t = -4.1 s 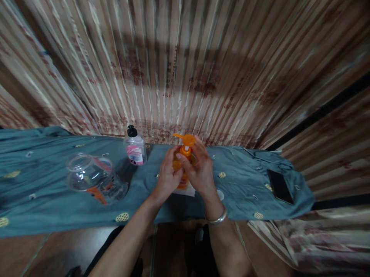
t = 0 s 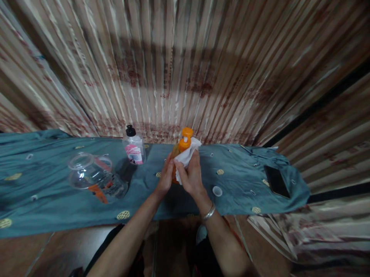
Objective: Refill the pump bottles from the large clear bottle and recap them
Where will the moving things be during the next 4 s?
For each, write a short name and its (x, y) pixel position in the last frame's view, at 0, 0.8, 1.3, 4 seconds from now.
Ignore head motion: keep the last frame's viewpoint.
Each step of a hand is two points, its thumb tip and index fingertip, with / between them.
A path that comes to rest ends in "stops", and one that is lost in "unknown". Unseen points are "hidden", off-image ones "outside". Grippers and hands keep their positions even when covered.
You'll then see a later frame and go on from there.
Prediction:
orange soap bottle: (178, 158) (183, 162) (180, 159) (187, 161)
orange pump head: (187, 135) (189, 137) (188, 140) (197, 131)
white tissue: (187, 155) (188, 178) (192, 158) (171, 172)
left hand: (173, 159)/(176, 153) (180, 172)/(170, 157) (180, 173)/(173, 158) (172, 163)/(174, 161)
right hand: (178, 160)/(186, 145) (184, 174)/(182, 166) (174, 168)/(191, 151) (177, 165)/(183, 155)

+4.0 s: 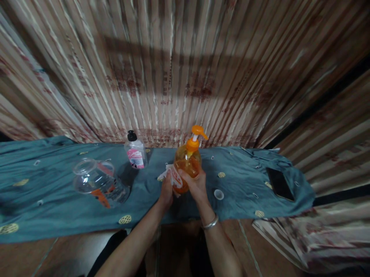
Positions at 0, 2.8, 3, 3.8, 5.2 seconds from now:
orange soap bottle: (187, 164) (181, 168) (179, 167) (175, 170) (206, 147)
orange pump head: (197, 134) (186, 139) (184, 137) (177, 146) (216, 127)
white tissue: (172, 175) (186, 153) (182, 150) (190, 179) (212, 159)
left hand: (173, 166)/(175, 165) (190, 178)/(178, 156) (190, 177)/(177, 155) (179, 183)/(167, 164) (207, 156)/(200, 143)
right hand: (177, 169)/(183, 158) (174, 147)/(178, 150) (175, 146)/(179, 151) (181, 167)/(182, 174) (213, 152)/(212, 151)

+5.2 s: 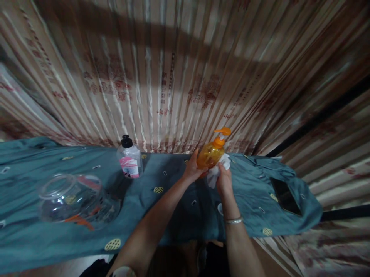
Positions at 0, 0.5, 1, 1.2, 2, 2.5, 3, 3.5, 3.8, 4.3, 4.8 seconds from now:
white tissue: (217, 170) (226, 178) (160, 214) (149, 224) (155, 224) (167, 203) (176, 194) (161, 203) stops
small clear bottle with pink label: (130, 162) (130, 162) (130, 162) (130, 162) (130, 162) (130, 162) (130, 162) (130, 162) (131, 164) (141, 207) (158, 218)
black bottle cap: (127, 142) (127, 142) (127, 142) (127, 142) (127, 142) (127, 142) (127, 142) (127, 142) (127, 143) (139, 181) (152, 208)
left hand: (210, 165)/(202, 149) (201, 179)/(190, 162) (161, 205)/(167, 199) (155, 205)/(156, 200) (159, 206)/(158, 207) (153, 206)/(148, 193) (152, 220)/(150, 202) (146, 225)/(147, 207) (149, 222)/(149, 204) (154, 222)/(137, 188) (167, 240)/(160, 202)
right hand: (218, 161)/(215, 159) (229, 169)/(223, 178) unknown

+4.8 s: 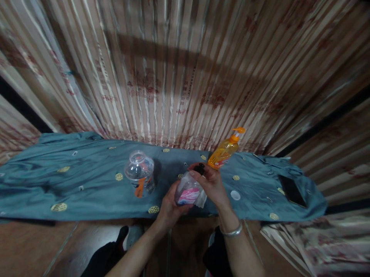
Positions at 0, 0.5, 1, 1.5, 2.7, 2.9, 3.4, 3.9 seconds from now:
small clear bottle with pink label: (188, 191) (193, 202) (193, 201) (193, 201) (196, 207) (192, 201) (190, 196) (186, 191)
black bottle cap: (199, 169) (201, 172) (202, 172) (203, 172) (218, 171) (219, 180) (222, 184) (226, 188)
left hand: (195, 206)/(185, 183) (200, 219)/(193, 194) (196, 216)/(190, 192) (195, 216)/(189, 191) (198, 223)/(192, 198) (194, 215)/(187, 191) (195, 209)/(182, 184) (194, 204)/(179, 177)
right hand: (188, 171)/(189, 170) (203, 175)/(202, 172) (203, 174)/(199, 169) (201, 177)/(198, 173) (215, 174)/(216, 173) (218, 183)/(216, 182) (210, 180)/(211, 172) (182, 204)/(180, 190)

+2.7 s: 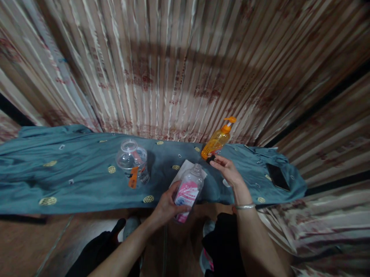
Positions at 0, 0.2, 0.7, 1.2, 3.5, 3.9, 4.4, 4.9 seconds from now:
small clear bottle with pink label: (188, 192) (185, 188) (183, 182) (179, 177) (200, 162) stops
black bottle cap: (210, 159) (211, 170) (214, 172) (216, 174) stops
large clear bottle with orange stripe: (133, 165) (133, 165) (133, 165) (133, 165) (157, 161) (173, 163) (184, 159) (159, 154)
left hand: (191, 208)/(186, 186) (188, 201)/(181, 181) (188, 195)/(176, 175) (188, 192)/(173, 167) (165, 184)/(151, 172) (170, 189)/(157, 168) (153, 171)/(165, 168) (139, 164)/(149, 163)
right hand: (208, 163)/(208, 163) (211, 173)/(209, 172) (203, 169)/(204, 162) (176, 191)/(174, 179) (205, 159)/(224, 140) (163, 186)/(179, 154) (172, 171)/(179, 162) (208, 156)/(221, 138)

